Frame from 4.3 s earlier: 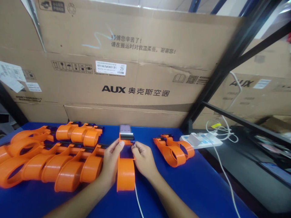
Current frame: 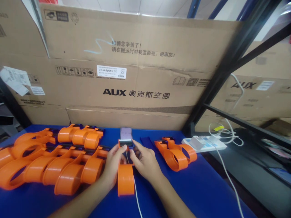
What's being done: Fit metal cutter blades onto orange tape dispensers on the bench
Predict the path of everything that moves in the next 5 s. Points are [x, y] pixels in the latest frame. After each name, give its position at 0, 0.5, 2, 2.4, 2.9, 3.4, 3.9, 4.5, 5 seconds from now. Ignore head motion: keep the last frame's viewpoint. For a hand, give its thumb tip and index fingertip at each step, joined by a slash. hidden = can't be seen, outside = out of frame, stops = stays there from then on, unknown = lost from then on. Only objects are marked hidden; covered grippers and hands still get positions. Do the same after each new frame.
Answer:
orange tape dispenser: [126, 176] [126, 180] [125, 180] [124, 180] [129, 187] [129, 187] [125, 186] [126, 183] [127, 180]
small blue plastic clip: [130, 148] [131, 150] [129, 146] [129, 146] [134, 151] [136, 152] [139, 146] [143, 142] hidden
black plastic blade holder: [126, 144] [127, 146] hidden hidden [128, 149] [128, 149] [128, 149] [128, 148] [132, 147]
metal cutter blade: [126, 140] [126, 143] hidden hidden hidden hidden hidden [126, 145] [122, 144]
right hand: [132, 150]/[130, 140] [134, 153]/[131, 143] [133, 156]/[129, 144] [132, 153]/[128, 143] [135, 154]/[133, 153] [135, 153]/[133, 154] [140, 144]/[138, 150] [141, 144]/[141, 143] [136, 149]/[132, 145]

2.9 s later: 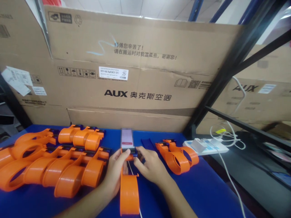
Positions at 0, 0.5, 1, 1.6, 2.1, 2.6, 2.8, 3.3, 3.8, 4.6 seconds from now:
orange tape dispenser: [130, 190] [130, 190] [126, 189] [126, 185] [127, 183] [126, 182] [127, 181] [129, 189] [126, 185] [125, 183]
small blue plastic clip: [135, 153] [137, 154] [140, 148] [144, 144] hidden hidden hidden hidden hidden hidden
black plastic blade holder: [129, 151] [129, 151] [130, 151] [129, 150] [132, 148] [138, 159] [137, 160] [135, 160] stops
metal cutter blade: hidden hidden hidden [127, 146] [123, 146] [123, 145] [123, 145] [129, 150] [135, 146] [136, 168]
left hand: [129, 150]/[129, 153] [129, 149]/[128, 154] [129, 149]/[128, 154] [128, 148]/[127, 151] [126, 147]/[125, 149] [125, 146]/[124, 149] [125, 146]/[124, 149] [131, 151]/[132, 153] [130, 149]/[128, 153] [125, 146]/[119, 152]
right hand: [136, 157]/[134, 155] [136, 156]/[134, 156] [141, 146]/[139, 152] [142, 146]/[142, 145] [138, 151]/[133, 147] [138, 159]/[136, 157] [135, 159]/[135, 157] [135, 149]/[132, 149] [140, 146]/[139, 147] [142, 167]/[141, 166]

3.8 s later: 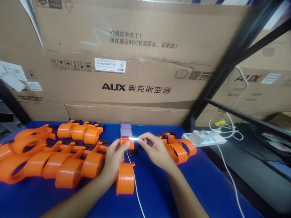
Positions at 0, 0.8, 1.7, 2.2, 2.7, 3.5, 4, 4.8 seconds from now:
orange tape dispenser: [126, 175] [125, 174] [128, 165] [138, 133] [109, 127] [108, 131] stops
metal cutter blade: [134, 139] [135, 160] stops
left hand: [129, 141]/[127, 146] [123, 139]/[119, 145] [114, 136]/[116, 138] [128, 144]/[131, 149] [139, 162]/[139, 168] [141, 186]/[145, 191] [138, 187]/[144, 192] [142, 193]/[144, 195]
right hand: [139, 139]/[138, 140] [141, 158]/[140, 158] [133, 185]/[124, 151] [143, 134]/[139, 124] [108, 126]/[112, 125] [119, 129]/[129, 122] [120, 129]/[129, 121] [118, 130]/[126, 125]

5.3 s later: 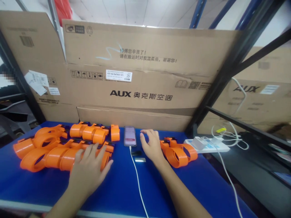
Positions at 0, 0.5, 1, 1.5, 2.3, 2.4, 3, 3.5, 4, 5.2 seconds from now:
orange tape dispenser: [104, 159] [110, 166] [136, 157] [129, 162] [127, 166] [128, 166] [129, 164] [126, 164] [121, 158] [130, 168]
blue plastic plate: hidden hidden [143, 147] [132, 148] [129, 150] [130, 150] [129, 150] [129, 149] [139, 141] [153, 139]
black plastic blade holder: [110, 144] [120, 143] [142, 133] [130, 134] [129, 136] [129, 136] [129, 136] hidden hidden [130, 137]
metal cutter blade: hidden hidden [145, 132] [131, 132] [129, 134] [129, 134] [129, 134] hidden hidden [131, 136]
left hand: [109, 160]/[107, 146] [114, 166]/[114, 156] [130, 140]/[130, 131] [129, 135]/[129, 136] [130, 139]/[130, 138] [130, 139]/[130, 138] [130, 139]/[129, 139] [126, 135]/[128, 136] [120, 130]/[123, 136] [131, 139]/[130, 144]
right hand: [142, 134]/[141, 132] [136, 145]/[134, 140] [141, 140]/[141, 129] [135, 144]/[136, 147] [135, 147]/[137, 153] [135, 146]/[137, 153] [135, 145]/[135, 153] [134, 143]/[133, 149] [144, 143]/[142, 133] [151, 144]/[153, 143]

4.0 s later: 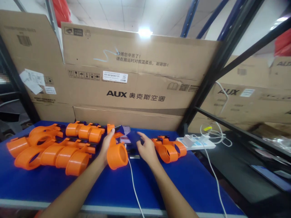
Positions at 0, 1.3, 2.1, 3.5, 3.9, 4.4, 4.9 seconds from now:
orange tape dispenser: [117, 154] [125, 163] [124, 162] [124, 166] [123, 162] [125, 161] [125, 164]
blue plastic plate: [134, 138] [147, 136] [145, 138] stops
left hand: [116, 128]/[119, 134] [126, 136]/[125, 141] [126, 136]/[125, 141] [129, 138]/[127, 143] [124, 135]/[125, 139] [127, 137]/[127, 139] [129, 139]/[127, 140]
right hand: [139, 140]/[137, 131] [145, 141]/[147, 141] [146, 148]/[145, 141] [132, 145]/[128, 138] [131, 145]/[128, 135] [133, 146]/[130, 137] [132, 148]/[130, 137]

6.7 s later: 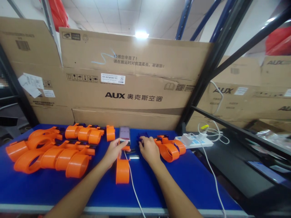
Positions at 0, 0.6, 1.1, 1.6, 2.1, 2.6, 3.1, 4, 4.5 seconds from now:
orange tape dispenser: [122, 169] [121, 167] [120, 167] [119, 166] [119, 165] [111, 156] [117, 150] [126, 139] [107, 163]
black plastic blade holder: [125, 143] [126, 142] [124, 145] hidden hidden hidden hidden hidden [120, 146]
metal cutter blade: [124, 140] hidden hidden [123, 140] [127, 140] [125, 154] [125, 154] [118, 152] [118, 152]
left hand: [128, 140]/[127, 144] [123, 136]/[123, 142] unknown
right hand: [141, 142]/[139, 138] [129, 145]/[126, 140] [121, 150]/[122, 147] [128, 141]/[126, 139] [131, 139]/[129, 141] [123, 154]/[124, 156] [122, 154]/[123, 154] [127, 146]/[129, 132] [107, 172]/[108, 154]

